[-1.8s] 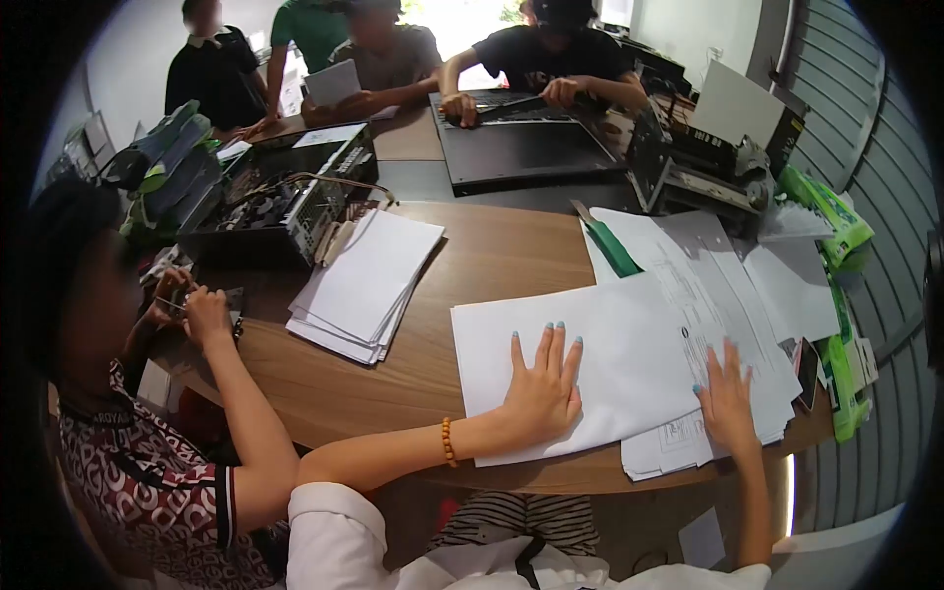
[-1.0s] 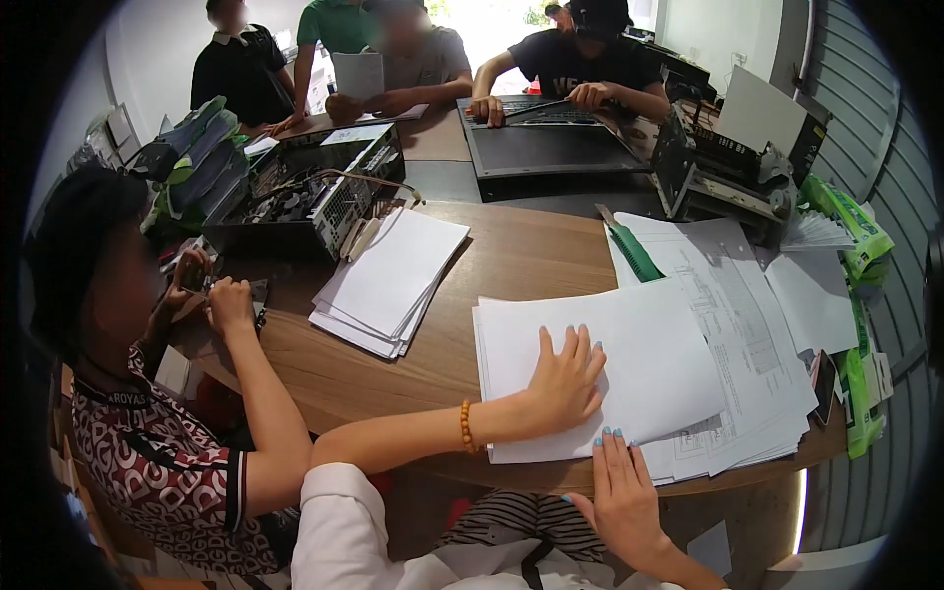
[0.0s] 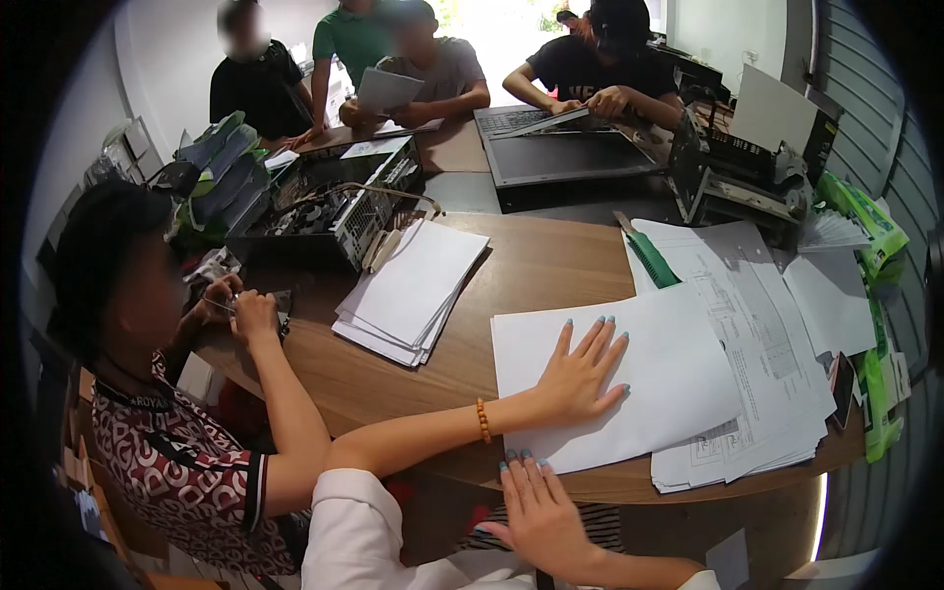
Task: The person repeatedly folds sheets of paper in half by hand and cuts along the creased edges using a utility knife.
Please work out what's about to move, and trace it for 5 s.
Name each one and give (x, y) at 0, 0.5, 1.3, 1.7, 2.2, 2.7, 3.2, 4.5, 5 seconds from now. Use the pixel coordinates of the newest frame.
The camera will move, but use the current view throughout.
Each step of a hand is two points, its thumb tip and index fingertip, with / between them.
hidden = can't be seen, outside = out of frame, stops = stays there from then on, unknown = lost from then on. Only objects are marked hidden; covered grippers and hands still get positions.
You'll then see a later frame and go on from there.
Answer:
blank white paper sheet: (617, 381) (617, 381) (614, 379) (608, 401) (608, 353) (602, 337) (603, 318) (592, 343) (591, 346)
left hand: (620, 389)/(620, 336) (621, 390)/(620, 338) (610, 354)/(594, 293) (597, 339)/(588, 312) (576, 302)/(577, 311) (552, 294)/(556, 308) (549, 281)/(551, 296) (539, 279)/(544, 278) (535, 275)/(541, 274)
right hand: (487, 524)/(515, 471) (635, 497)/(643, 444) (724, 429)/(746, 384) (717, 411)/(719, 391) (745, 319)/(733, 314) (740, 283)/(725, 278) (714, 303)/(701, 302) (693, 283)/(683, 274) (704, 282)/(696, 277)

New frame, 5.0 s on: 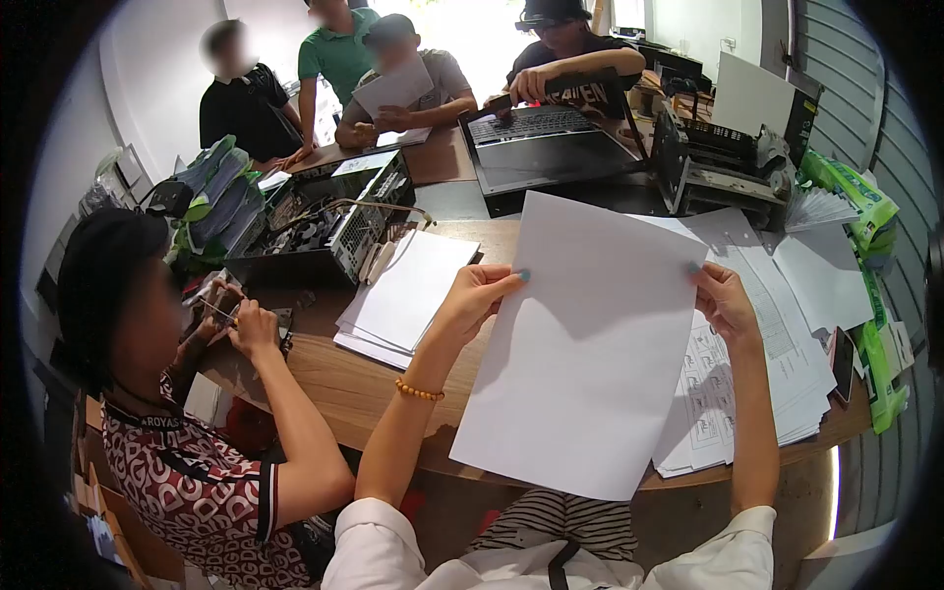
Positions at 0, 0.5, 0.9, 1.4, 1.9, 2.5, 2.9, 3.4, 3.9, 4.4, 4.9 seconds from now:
blank white paper sheet: (584, 339) (583, 347) (588, 351) (579, 338) (571, 325) (558, 296) (535, 282) (528, 302) (530, 317) stops
green utility knife: (636, 247) (636, 247) (636, 247) (636, 247) (636, 247) (636, 247) (636, 247) (624, 235) (669, 285) (670, 420) (654, 433)
left hand: (523, 274)/(529, 273) (524, 280)/(529, 280) (529, 285)/(533, 281) (518, 273)/(523, 272) (499, 260)/(507, 257) (474, 244)/(482, 240) (451, 244)/(456, 242) (461, 265)/(461, 264) (553, 298)/(534, 263) (555, 328)/(543, 290) unknown
right hand: (689, 268)/(681, 264) (700, 266)/(690, 261) (703, 264)/(703, 267) (697, 270)/(685, 268) (656, 298)/(648, 299) (643, 308)/(637, 309) (623, 336)/(623, 339) (626, 251)/(647, 240) (681, 306)/(688, 289) (688, 446)/(695, 416) (665, 461)/(675, 432)

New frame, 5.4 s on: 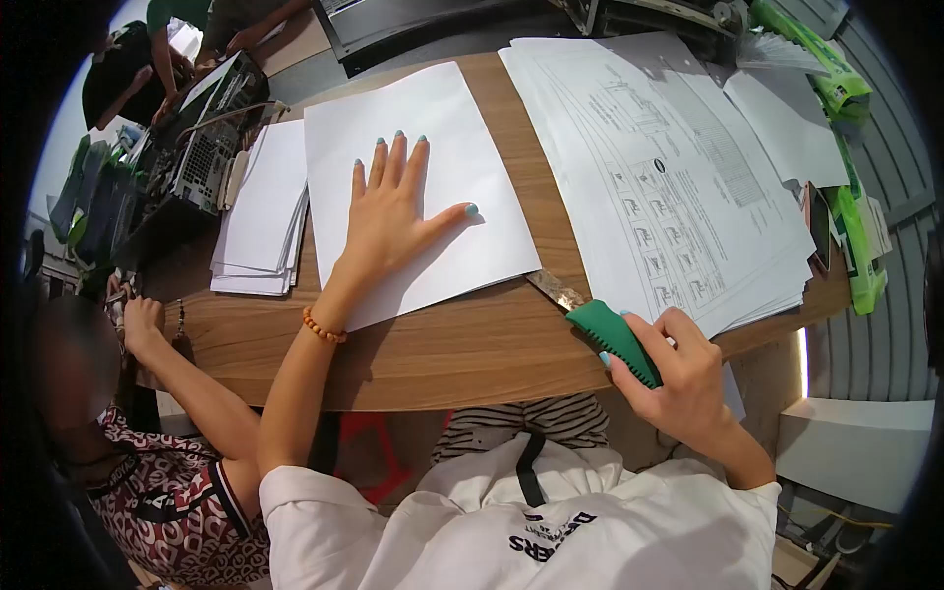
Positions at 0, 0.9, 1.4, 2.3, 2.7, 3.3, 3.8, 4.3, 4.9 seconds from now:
green utility knife: (600, 329) (590, 278) (567, 234) (529, 154) (530, 156) (524, 152) (520, 144) (498, 104) (535, 49)
right hand: (622, 361)/(633, 321) (612, 309)/(618, 266) (594, 260)/(594, 219) (557, 174)/(558, 142) (553, 179)/(555, 146) (549, 178)/(552, 146) (544, 171)/(552, 145) (518, 123)/(520, 98) (545, 66)/(566, 64)

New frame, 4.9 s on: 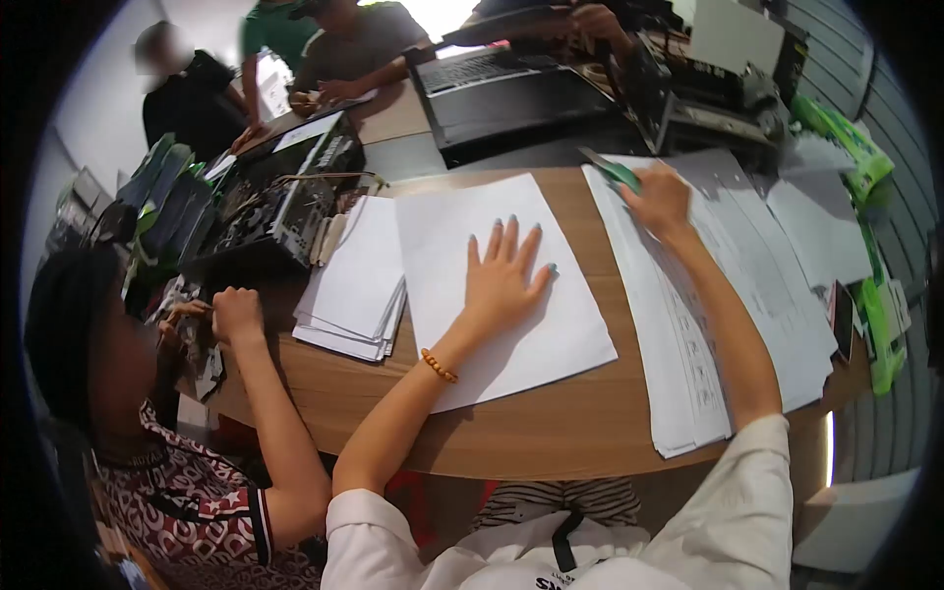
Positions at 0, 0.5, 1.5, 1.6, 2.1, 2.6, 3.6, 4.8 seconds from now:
blank white paper sheet: (499, 288) (499, 280) (556, 290) (553, 300) (543, 281) (530, 296) (527, 302) (539, 308)
green utility knife: (615, 173) (669, 207) stops
left hand: (548, 271)/(534, 228) (534, 260)/(519, 219) (465, 253)/(473, 241) (468, 256)/(479, 243) (434, 235)/(428, 208) (477, 340)/(477, 318) (528, 326)/(481, 318) (530, 335)/(526, 285)
right hand: (621, 188)/(638, 186) (560, 221)/(559, 226) (629, 251)/(620, 239) (626, 256)/(616, 231) (642, 273)/(620, 248) (618, 324)/(593, 312) (602, 343)/(585, 325) (583, 298)/(580, 265)

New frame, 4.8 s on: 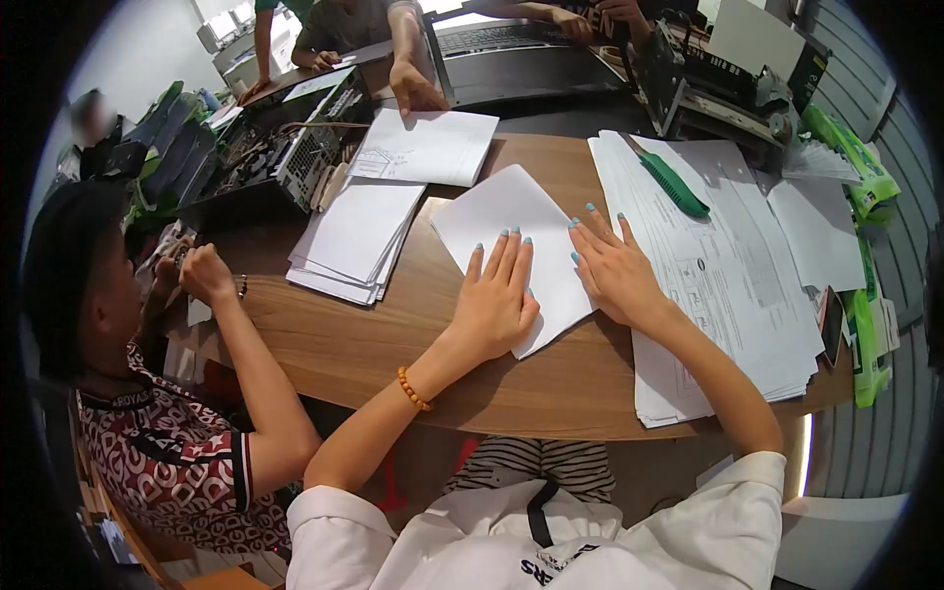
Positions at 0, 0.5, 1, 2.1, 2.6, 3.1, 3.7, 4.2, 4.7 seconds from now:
green utility knife: (668, 180) (668, 180) (668, 180) (668, 180) (664, 178) (662, 177) (639, 342) (632, 333) (633, 325)
folded printed paper sheet: (425, 146) (425, 146) (425, 146) (406, 124) (480, 105) (497, 232) (493, 237) (485, 237) (483, 231)
left hand: (522, 292)/(522, 242) (523, 293)/(523, 242) (524, 294)/(521, 242) (524, 293)/(521, 242) (508, 266)/(505, 212) (479, 244)/(476, 227) (468, 250)/(452, 220) (460, 247)/(442, 218) (459, 246)/(438, 216)

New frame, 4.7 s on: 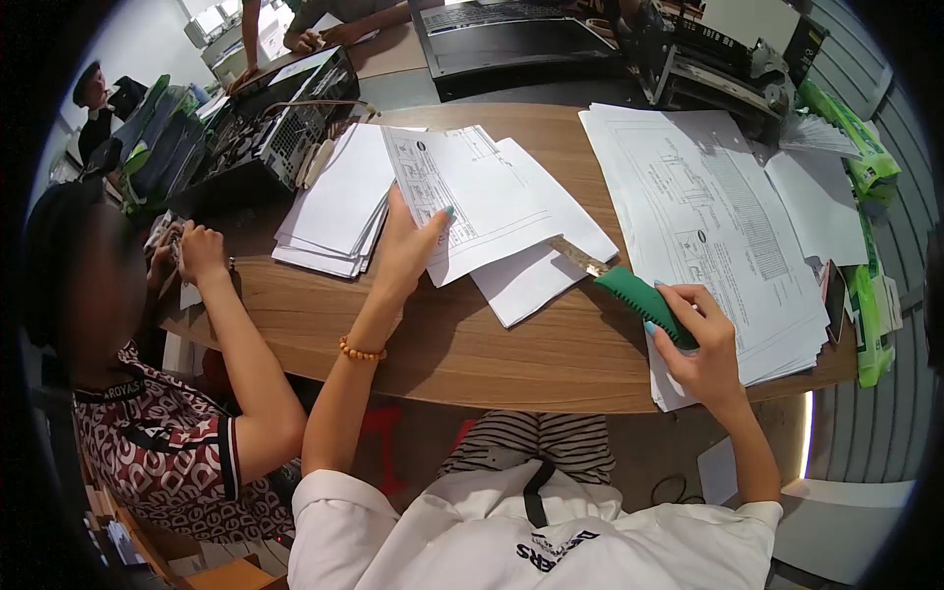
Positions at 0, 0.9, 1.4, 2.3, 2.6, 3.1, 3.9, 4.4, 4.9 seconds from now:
green utility knife: (628, 292) (635, 296) (631, 293) (647, 294) (643, 297) (632, 304) (620, 291) (635, 290) (618, 264)
folded printed paper sheet: (469, 199) (467, 199) (467, 197) (493, 201) (494, 202) (498, 222) stops
left hand: (444, 214)/(422, 185) (443, 209)/(423, 185) (443, 206)/(423, 181) (460, 216)/(447, 182) (463, 223)/(448, 177) (462, 226)/(436, 185) (537, 261)/(532, 207) (540, 264)/(545, 216) (541, 265)/(547, 216)
right hand: (657, 331)/(661, 289) (663, 335)/(670, 292) (659, 330)/(666, 289) (675, 335)/(683, 291) (677, 339)/(684, 294) (660, 343)/(668, 302) (651, 328)/(658, 288) (667, 325)/(669, 285) (651, 298)/(650, 260)

